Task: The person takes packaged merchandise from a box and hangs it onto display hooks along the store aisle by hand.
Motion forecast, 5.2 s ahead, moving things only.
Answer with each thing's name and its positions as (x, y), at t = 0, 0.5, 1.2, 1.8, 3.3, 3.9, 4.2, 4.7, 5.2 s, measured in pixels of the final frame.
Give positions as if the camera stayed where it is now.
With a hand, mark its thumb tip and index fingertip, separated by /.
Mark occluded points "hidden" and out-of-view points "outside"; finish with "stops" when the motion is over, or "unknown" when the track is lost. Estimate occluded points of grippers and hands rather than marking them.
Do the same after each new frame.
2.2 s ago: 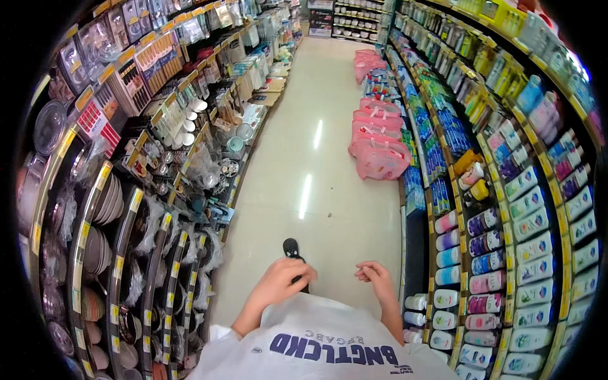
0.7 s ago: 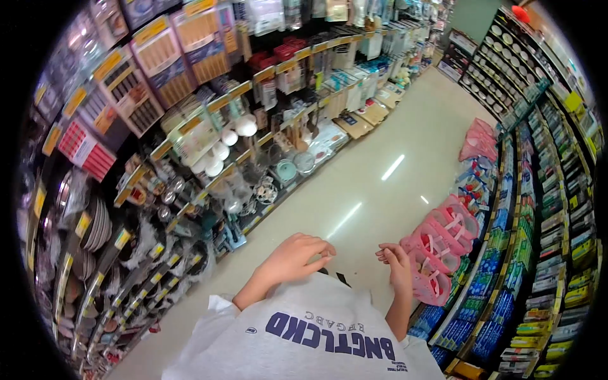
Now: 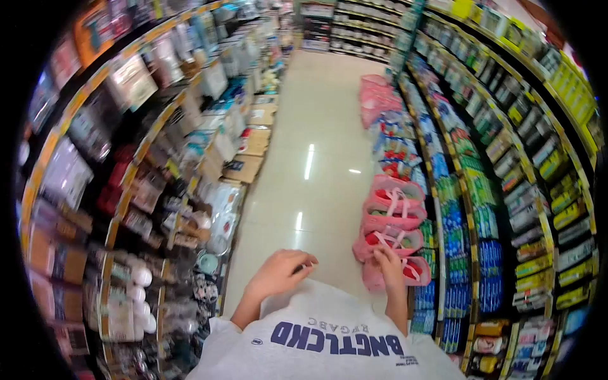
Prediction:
left hand: (311, 269)/(311, 264) (321, 182)/(323, 181) (388, 102)/(388, 102) (362, 74)/(363, 75) (344, 32)/(344, 33) (326, 18)/(326, 19) (318, 18)/(319, 19) (321, 15)/(322, 16) (328, 15)/(328, 16)
right hand: (376, 252)/(370, 250) (357, 181)/(352, 182) (401, 110)/(397, 111) (380, 82)/(376, 85) (350, 41)/(348, 43) (334, 27)/(333, 28) (325, 26)/(324, 28) (326, 21)/(325, 22) (338, 21)/(337, 22)

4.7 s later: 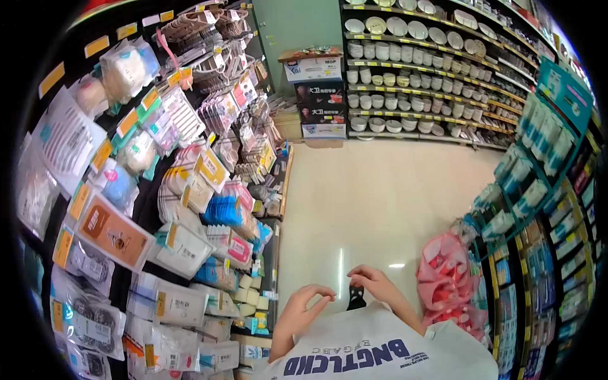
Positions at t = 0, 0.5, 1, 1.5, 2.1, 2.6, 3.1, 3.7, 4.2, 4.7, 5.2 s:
red pack of two wooden basting brushes: hidden hidden hidden hidden (310, 48) (310, 48) (310, 48) (310, 48) (309, 42) (302, 61) (348, 80)
left hand: (328, 298)/(331, 295) (356, 209)/(357, 210) (340, 145)/(342, 147) (310, 111)/(312, 112) (327, 77)/(328, 77) (322, 72)/(323, 71) (305, 57)/(305, 56) (311, 47)/(307, 44) (309, 40)/(304, 38) (322, 48)/(315, 51) (353, 61)/(350, 65)
right hand: (355, 276)/(351, 276) (391, 203)/(387, 205) (372, 152)/(370, 156) (334, 118)/(334, 122) (346, 83)/(344, 85) (339, 77)/(337, 80) (319, 61)/(317, 62) (312, 48)/(313, 43) (315, 42)/(314, 40) (322, 51)/(315, 51) (346, 65)/(345, 70)

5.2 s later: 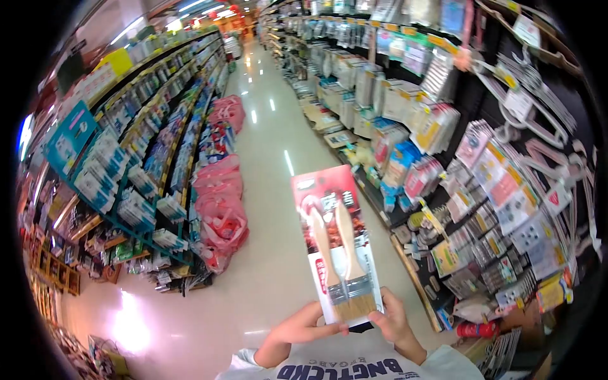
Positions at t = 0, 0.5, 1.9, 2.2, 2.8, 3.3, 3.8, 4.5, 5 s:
red pack of two wooden basting brushes: (335, 246) (326, 168) (258, 104) (244, 98) (258, 80) (253, 65) (240, 70) (247, 57) (256, 53)
left hand: (344, 328)/(353, 309) (338, 209)/(342, 199) (248, 113)/(249, 109) (243, 103)/(242, 101) (254, 83)/(253, 81) (242, 71)/(243, 70) (234, 72)/(234, 71) (246, 59)/(246, 58) (251, 55)/(252, 54)
right hand: (368, 312)/(366, 299) (361, 205)/(347, 201) (266, 111)/(259, 111) (258, 99)/(252, 101) (267, 79)/(263, 81) (254, 70)/(251, 71) (243, 70)/(241, 71) (253, 55)/(251, 55) (258, 53)/(257, 53)

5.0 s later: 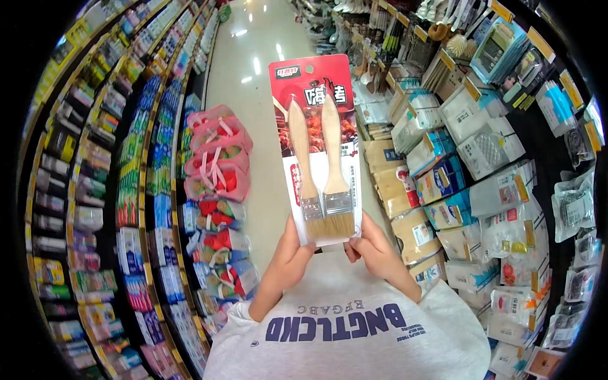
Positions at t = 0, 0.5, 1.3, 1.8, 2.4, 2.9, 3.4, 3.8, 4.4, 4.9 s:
red pack of two wooden basting brushes: (315, 151) (265, 57) (260, 4) outside outside (354, 9) (366, 10) (369, 12) hidden hidden
left hand: (309, 244)/(304, 202) (248, 111)/(251, 89) (265, 29)/(259, 23) (293, 12)/(296, 9) (302, 3)/(309, 0) (338, 13)/(343, 14) (357, 10)/(359, 11) (361, 11)/(364, 13) (343, 31)/(344, 36) (347, 48)/(350, 55)
right hand: (355, 241)/(339, 209) (275, 110)/(272, 92) (280, 19)/(275, 17) (308, 9)/(307, 6) outside (350, 9)/(353, 12) (360, 14)/(365, 16) (363, 13)/(368, 16) (340, 26)/(340, 33) (343, 40)/(345, 46)

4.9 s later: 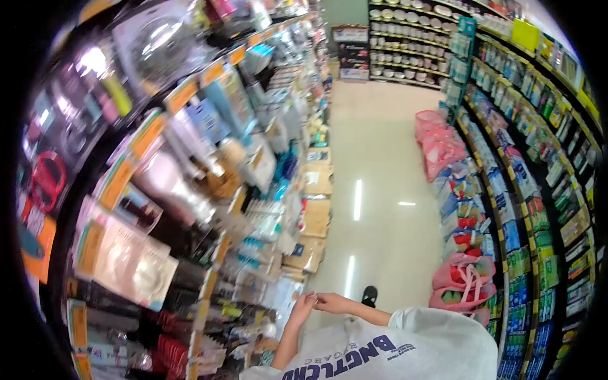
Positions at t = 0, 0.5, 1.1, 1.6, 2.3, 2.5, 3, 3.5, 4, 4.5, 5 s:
left hand: (314, 298)/(312, 294) (397, 213)/(393, 209) (378, 136)/(377, 134) (358, 117)/(357, 117) (377, 82)/(375, 82) (381, 81)/(380, 82) (367, 58)/(367, 58) (365, 57)/(364, 58) (380, 47)/(380, 48) (378, 46)/(378, 47) (363, 39)/(363, 40)
right hand: (315, 307)/(315, 303) (418, 205)/(412, 206) (411, 142)/(407, 143) (385, 124)/(382, 127) (396, 82)/(393, 84) (399, 85)/(396, 87) (383, 62)/(382, 64) (376, 61)/(375, 64) (390, 51)/(388, 53) (387, 50)/(386, 51) (372, 41)/(370, 43)

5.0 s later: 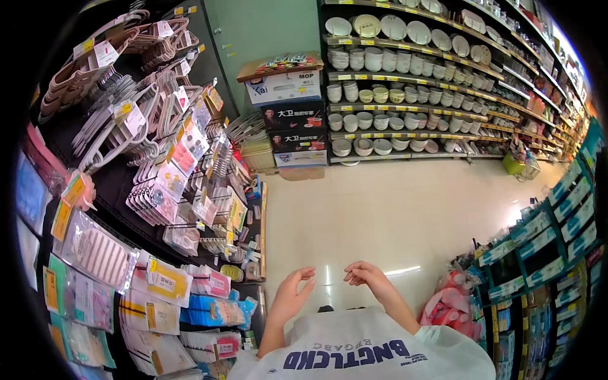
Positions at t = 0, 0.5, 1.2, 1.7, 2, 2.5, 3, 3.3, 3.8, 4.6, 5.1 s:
red pack with gray utility lighter: hidden hidden (300, 57) (300, 57) (300, 57) (300, 57) (299, 54) (293, 51) (250, 87) (368, 223) (304, 340)
left hand: (313, 283)/(312, 271) (303, 205)/(302, 198) (315, 129)/(314, 127) (284, 96)/(284, 94) (283, 93)/(283, 92) (297, 61)/(296, 59) (300, 53)/(297, 51) (294, 49)/(293, 46) (294, 74)/(282, 75) (368, 159)/(360, 174) (300, 269)/(296, 281)
right hand: (355, 269)/(348, 271) (332, 189)/(326, 195) (339, 127)/(336, 131) (306, 94)/(303, 97) (304, 96)/(301, 99) (307, 61)/(307, 60) (303, 56)/(303, 54) (301, 54)/(299, 54) (292, 72)/(280, 71) (358, 162)/(358, 163) (292, 259)/(288, 261)

